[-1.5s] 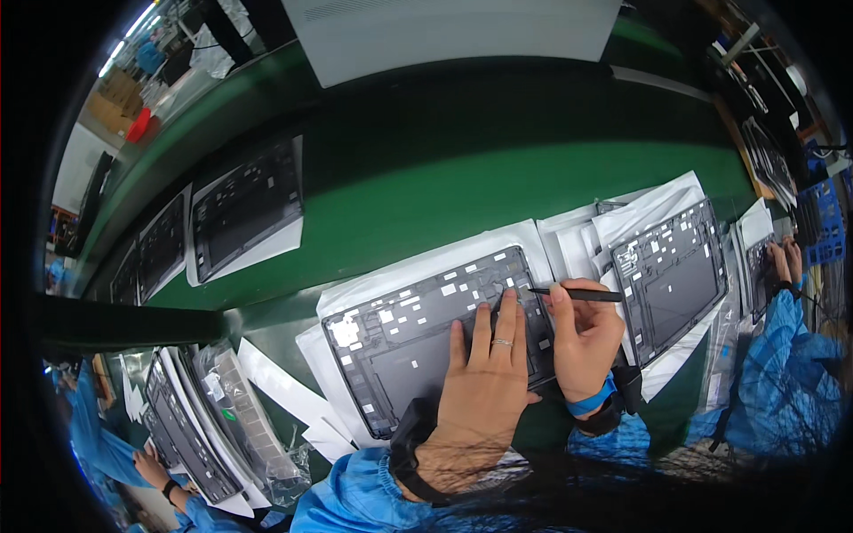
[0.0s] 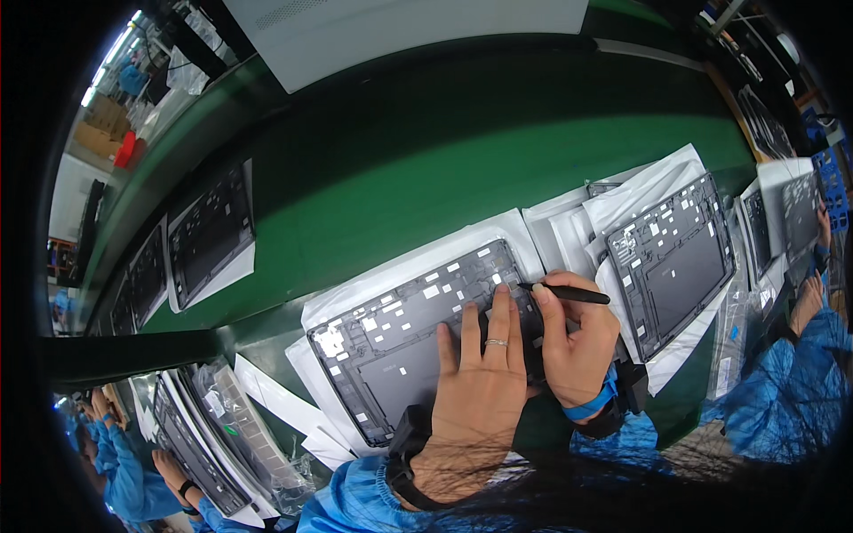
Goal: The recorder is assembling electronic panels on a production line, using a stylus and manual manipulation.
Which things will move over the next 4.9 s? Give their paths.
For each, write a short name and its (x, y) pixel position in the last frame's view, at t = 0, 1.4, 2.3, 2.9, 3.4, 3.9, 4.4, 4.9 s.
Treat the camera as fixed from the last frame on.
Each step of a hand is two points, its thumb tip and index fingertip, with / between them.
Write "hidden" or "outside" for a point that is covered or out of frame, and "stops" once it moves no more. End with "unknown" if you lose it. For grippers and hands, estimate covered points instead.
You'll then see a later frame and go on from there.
black tweezers: (568, 292) (524, 329) (619, 328) (604, 345) (478, 475) (490, 461) (440, 282) (422, 274)
black tablet panel on foam sheet: (420, 344) (427, 353) (408, 331) (278, 190) (230, 234) stops
left hand: (526, 386)/(508, 305) (416, 441)/(345, 398) (317, 340)/(324, 343) (235, 225)/(217, 223) (439, 511)/(375, 460) (480, 495)/(428, 452) (448, 414)/(385, 361) (446, 389)/(381, 325)
right hand: (540, 294)/(550, 282) (534, 369)/(522, 353) (590, 323)/(593, 316) (585, 353)/(583, 333) (473, 481)/(467, 468) (477, 469)/(480, 459) (420, 291)/(428, 283) (396, 279)/(407, 274)

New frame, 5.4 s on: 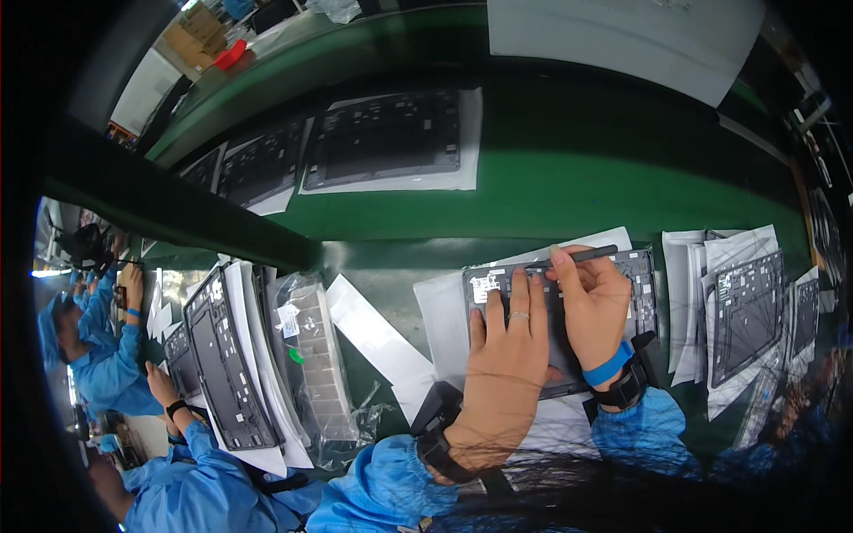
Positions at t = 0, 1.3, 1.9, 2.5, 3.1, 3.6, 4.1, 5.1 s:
black tweezers: (576, 257) (607, 361) (680, 299) (676, 303) (674, 297) (659, 307) (656, 301) (651, 305)
black tablet panel on foam sheet: (557, 326) (557, 326) (557, 326) (557, 326) (557, 326) (571, 319) (550, 307) (458, 155)
left hand: (551, 370)/(530, 281) (463, 489)/(441, 391) (611, 392)/(620, 303) (604, 399)/(617, 305) (632, 382)/(641, 295) (556, 318)/(516, 293) (442, 274)/(422, 277) (366, 149)/(364, 144)
right hand: (556, 253)/(558, 254) (579, 378)/(579, 367) (669, 290)/(666, 289) (660, 295)/(665, 295) (662, 291)/(665, 289) (656, 303)/(661, 280) (649, 291)/(651, 271) (626, 313)/(639, 286)

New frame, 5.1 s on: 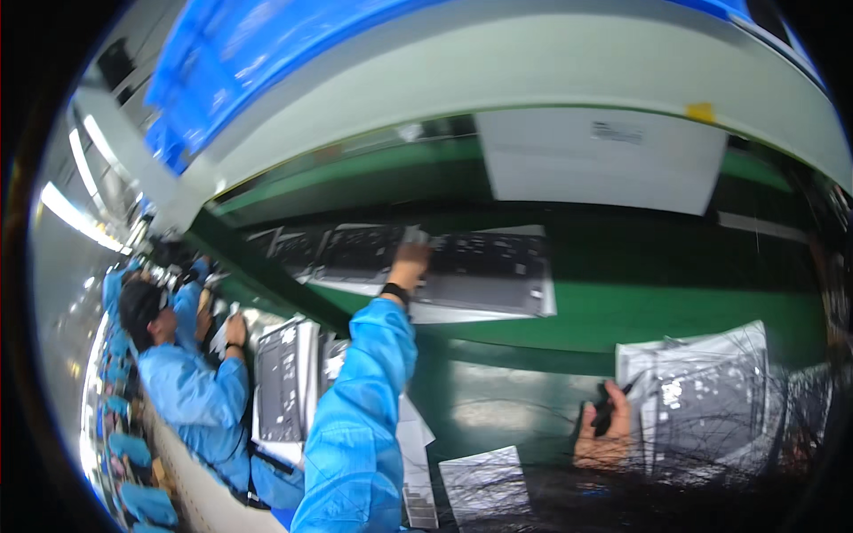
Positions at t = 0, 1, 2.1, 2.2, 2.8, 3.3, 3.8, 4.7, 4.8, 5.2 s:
black tweezers: (606, 404) (760, 373) (645, 360) (656, 360) (531, 514) (535, 515) (582, 355) stops
black tablet panel on foam sheet: (482, 270) (386, 264) stops
black tablet panel on foam sheet: (706, 406) (703, 393) (553, 389) (560, 391) stops
left hand: (409, 259)/(408, 255) (654, 440)/(635, 409) (463, 396)/(457, 372) (461, 402)/(449, 372) outside/(475, 481) outside/(477, 481) (540, 449)/(523, 388) (551, 436)/(537, 376) stops
right hand: (581, 409)/(598, 388) (751, 368)/(760, 362) (635, 361)/(657, 351) (641, 363)/(665, 350) (517, 517)/(522, 509) (526, 514)/(528, 511) (568, 351)/(571, 350) stops

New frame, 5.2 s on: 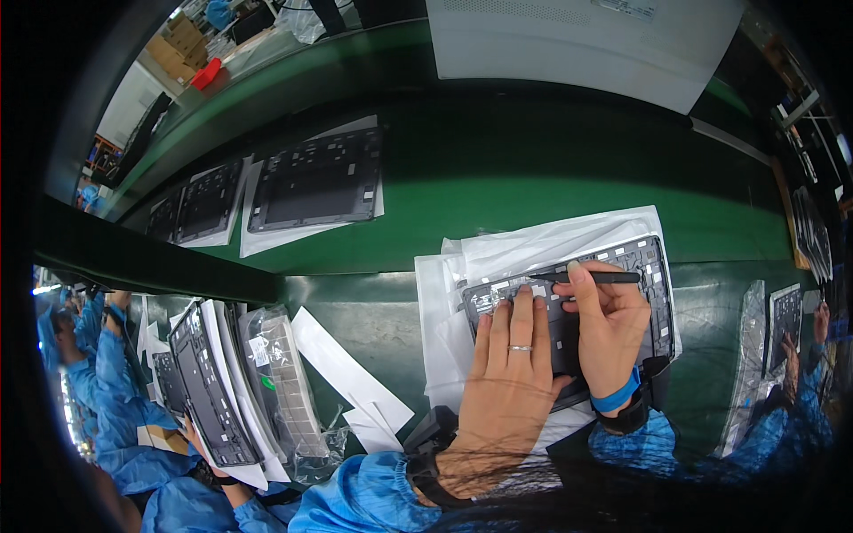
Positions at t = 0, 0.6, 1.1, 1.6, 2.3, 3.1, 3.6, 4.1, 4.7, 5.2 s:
black tweezers: (593, 277) (496, 393) (424, 459) (441, 474) (696, 286) (687, 290) (713, 295) (683, 276) (686, 280) (676, 265)
black tablet panel on foam sheet: (566, 326) (566, 326) (566, 326) (566, 326) (566, 326) (566, 326) (566, 326) (576, 322) (585, 326) (573, 304)
left hand: (564, 385)/(538, 307) (565, 349)/(540, 283) unknown
right hand: (573, 271)/(575, 266) (598, 250)/(591, 249) (413, 473)/(422, 464) (429, 488)/(429, 477) (694, 275)/(686, 276) (679, 282)/(675, 282) (708, 288)/(704, 279) (664, 287)/(671, 277) (672, 279)/(678, 276) (679, 282)/(683, 275)

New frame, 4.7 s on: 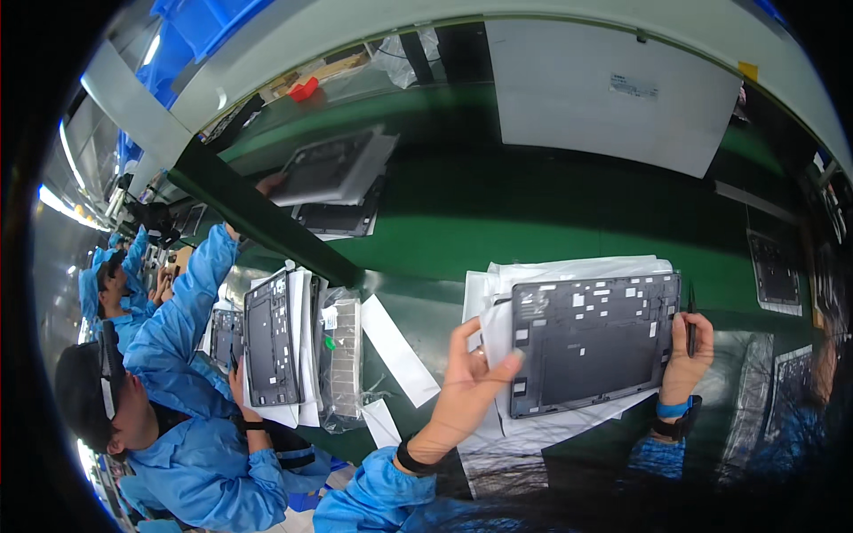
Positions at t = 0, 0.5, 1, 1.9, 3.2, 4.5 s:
black tweezers: (692, 320) (684, 307) (692, 327) (528, 477) (600, 298) (600, 297)
black tablet panel on foam sheet: (593, 341) (588, 325) (475, 207) (412, 205) stops
left hand: (509, 352)/(504, 332) (506, 310)/(518, 295) (410, 196)/(416, 193) (448, 494)/(435, 434) (557, 394)/(548, 330) (559, 395)/(554, 325)
right hand: (679, 319)/(685, 316) (686, 322)/(690, 316) (698, 327)/(689, 313) (515, 484)/(522, 473) (585, 295)/(588, 294) (584, 294)/(586, 293)

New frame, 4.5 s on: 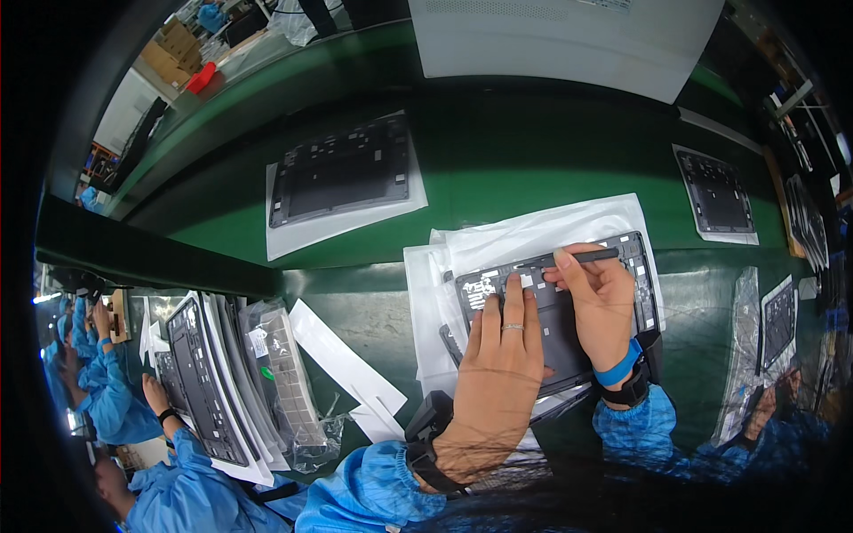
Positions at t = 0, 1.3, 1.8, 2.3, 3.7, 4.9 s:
black tweezers: (578, 257) (437, 458) (415, 447) (676, 299) (692, 289) (698, 273)
black tablet panel on foam sheet: (557, 316) (557, 316) (557, 316) (557, 316) (557, 316) (610, 306)
left hand: (544, 373)/(526, 298) (432, 494)/(382, 433) (441, 486)/(391, 428) (541, 450)/(519, 368) (629, 361)/(627, 288) (473, 303)/(492, 283)
right hand: (559, 257)/(559, 252) (435, 469)/(431, 457) (417, 461)/(424, 451) (677, 295)/(671, 288) (686, 293)/(687, 275) (689, 278)/(696, 265)

